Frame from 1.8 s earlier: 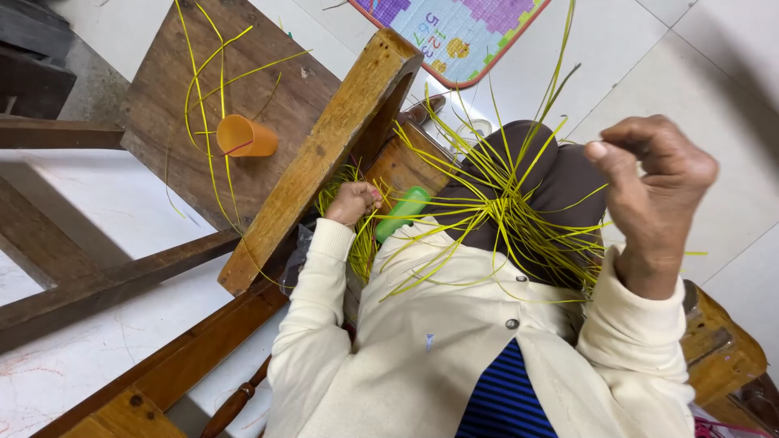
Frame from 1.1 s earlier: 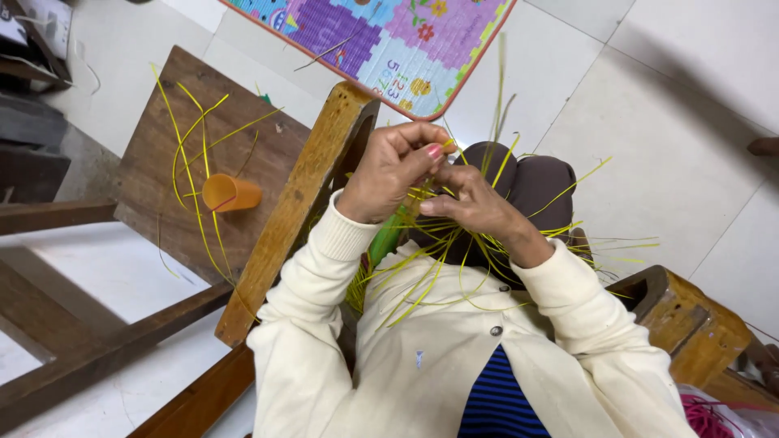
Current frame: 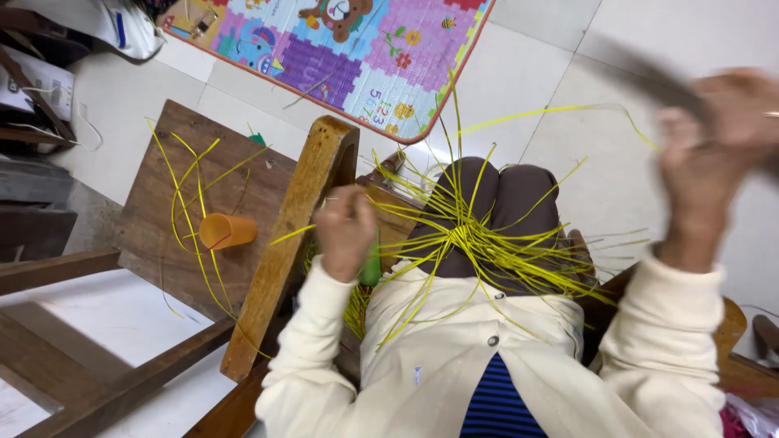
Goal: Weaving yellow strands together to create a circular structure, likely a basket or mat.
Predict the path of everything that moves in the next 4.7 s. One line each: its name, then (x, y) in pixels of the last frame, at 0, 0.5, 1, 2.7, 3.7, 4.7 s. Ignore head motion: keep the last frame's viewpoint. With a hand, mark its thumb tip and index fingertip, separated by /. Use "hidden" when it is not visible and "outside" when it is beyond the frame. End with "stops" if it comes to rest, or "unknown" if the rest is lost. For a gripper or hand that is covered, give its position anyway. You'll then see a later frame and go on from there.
long yellow strand: (560, 109) (477, 176) (481, 162) (583, 176) (458, 82) (499, 205)
green plastic bottle: (370, 265) (370, 265) (392, 254) (385, 257) stops
left hand: (359, 196)/(363, 192) (382, 210)/(370, 192) (389, 262)/(390, 240) (294, 236)/(294, 231) (489, 97)/(486, 97) (490, 207)/(499, 205)
right hand: (659, 111)/(694, 98) (533, 169)/(519, 178) (567, 159)/(557, 160) unknown

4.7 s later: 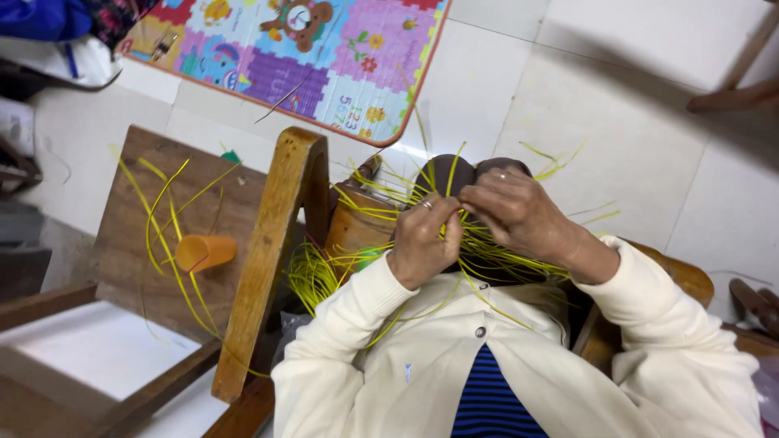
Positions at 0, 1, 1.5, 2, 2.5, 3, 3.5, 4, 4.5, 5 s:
long yellow strand: (460, 207) (505, 173) (500, 180) (458, 217) (469, 223) (642, 228) outside (457, 217) (443, 188) (335, 163)
thin yellow strand offcut: hidden (119, 187) (230, 197) stops
left hand: (452, 210)/(461, 207) outside (179, 335)/(181, 330) (322, 241)/(321, 230) (466, 229)/(476, 230) (418, 257)/(435, 255) (448, 214)/(452, 222) (445, 225)/(455, 228) (373, 246)/(384, 246) (336, 209)/(342, 204)
right hand: (464, 205)/(455, 197) (516, 172)/(513, 175) (513, 176)/(510, 176) (463, 215)/(446, 213) (490, 214)/(488, 215) unknown

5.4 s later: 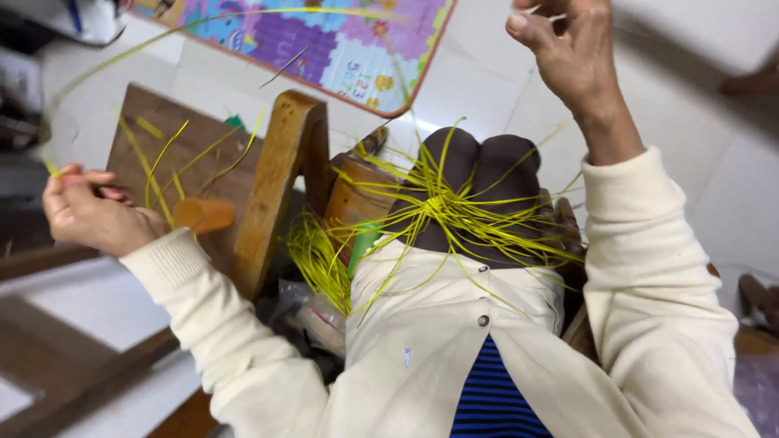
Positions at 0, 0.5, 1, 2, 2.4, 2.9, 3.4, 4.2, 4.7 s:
long yellow strand: (158, 39) (138, 263) (50, 167) (405, 176) (479, 106) (523, 51) (507, 146) (488, 128) (437, 193)
left hand: (89, 186)/(92, 178) (188, 308)/(184, 309) (337, 228)/(347, 211) (244, 311)/(260, 312) (432, 161)/(441, 159) (457, 178)/(466, 179) (434, 241)/(438, 246) (419, 154)/(423, 157) (429, 195)/(424, 191)
right hand: (515, 21)/(521, 8) (473, 112)/(473, 100) (432, 217)/(417, 196) (598, 56)/(589, 49) (469, 114)/(466, 110) (461, 120)/(460, 119) (576, 45)/(579, 40) (541, 110)/(534, 105) (446, 199)/(445, 204)

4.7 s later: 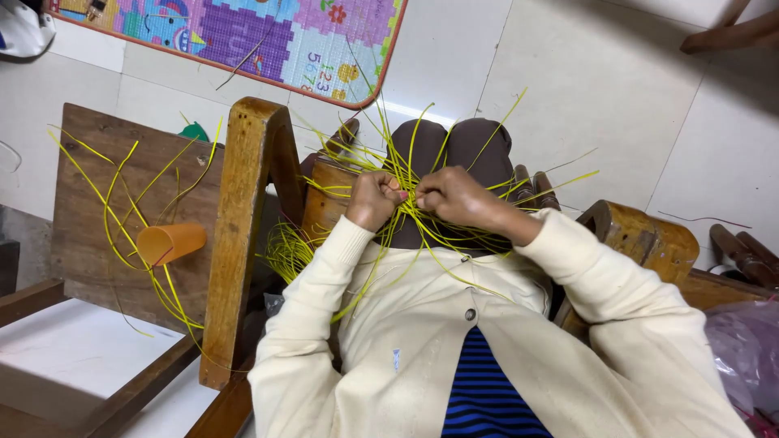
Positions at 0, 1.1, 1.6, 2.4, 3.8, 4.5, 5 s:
right hand: (420, 200)/(420, 205) (421, 199)/(416, 205) (413, 182)/(410, 184) (419, 207)/(419, 207) (419, 204)/(425, 210) (411, 204)/(407, 198) (412, 203)/(399, 198)

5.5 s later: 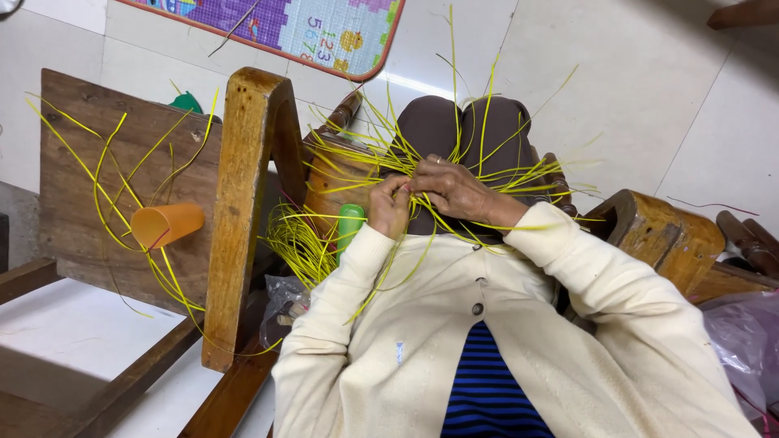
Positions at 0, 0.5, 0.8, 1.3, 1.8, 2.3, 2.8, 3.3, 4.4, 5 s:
woven yellow strand piece: (414, 192) (418, 187) (421, 191) (417, 187) (420, 187) (427, 186) (433, 182) (427, 182) (414, 186) (417, 187)
left hand: (405, 188)/(415, 185) (413, 183)/(415, 183) (412, 184)/(416, 185) (410, 186)/(415, 185) (413, 184)/(419, 181) (420, 186)/(422, 184) (425, 175)/(426, 183) (414, 176)/(418, 178) (399, 159)/(398, 179) (408, 188)/(411, 190)
right hand: (417, 189)/(411, 193) (419, 177)/(417, 180) (423, 181)/(421, 185) (416, 173)/(413, 171) (423, 184)/(422, 187) (426, 180)/(429, 185) (442, 178)/(445, 178) (435, 183)/(436, 185) (423, 201)/(432, 204) (422, 205)/(431, 206)

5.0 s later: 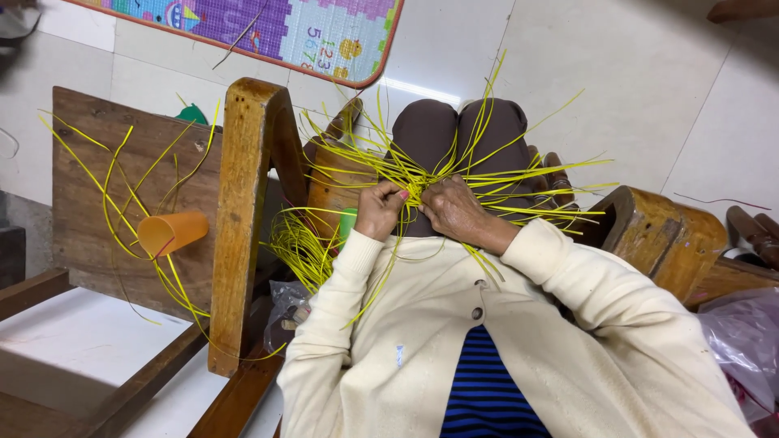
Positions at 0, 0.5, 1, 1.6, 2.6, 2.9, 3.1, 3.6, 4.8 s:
left hand: (406, 193)/(409, 194) (405, 181)/(410, 189) (408, 186)/(417, 188) (415, 193)/(415, 194) (412, 185)/(414, 183) (407, 183)/(408, 189) (407, 183)/(410, 188) (413, 185)/(415, 191) (406, 177)/(412, 183)
right hand: (420, 209)/(429, 209) (416, 203)/(420, 196) (415, 189)/(406, 183) (407, 178)/(407, 178) (423, 203)/(425, 206) (427, 197)/(427, 203) (418, 184)/(418, 186) (427, 180)/(427, 190) (416, 211)/(427, 210)

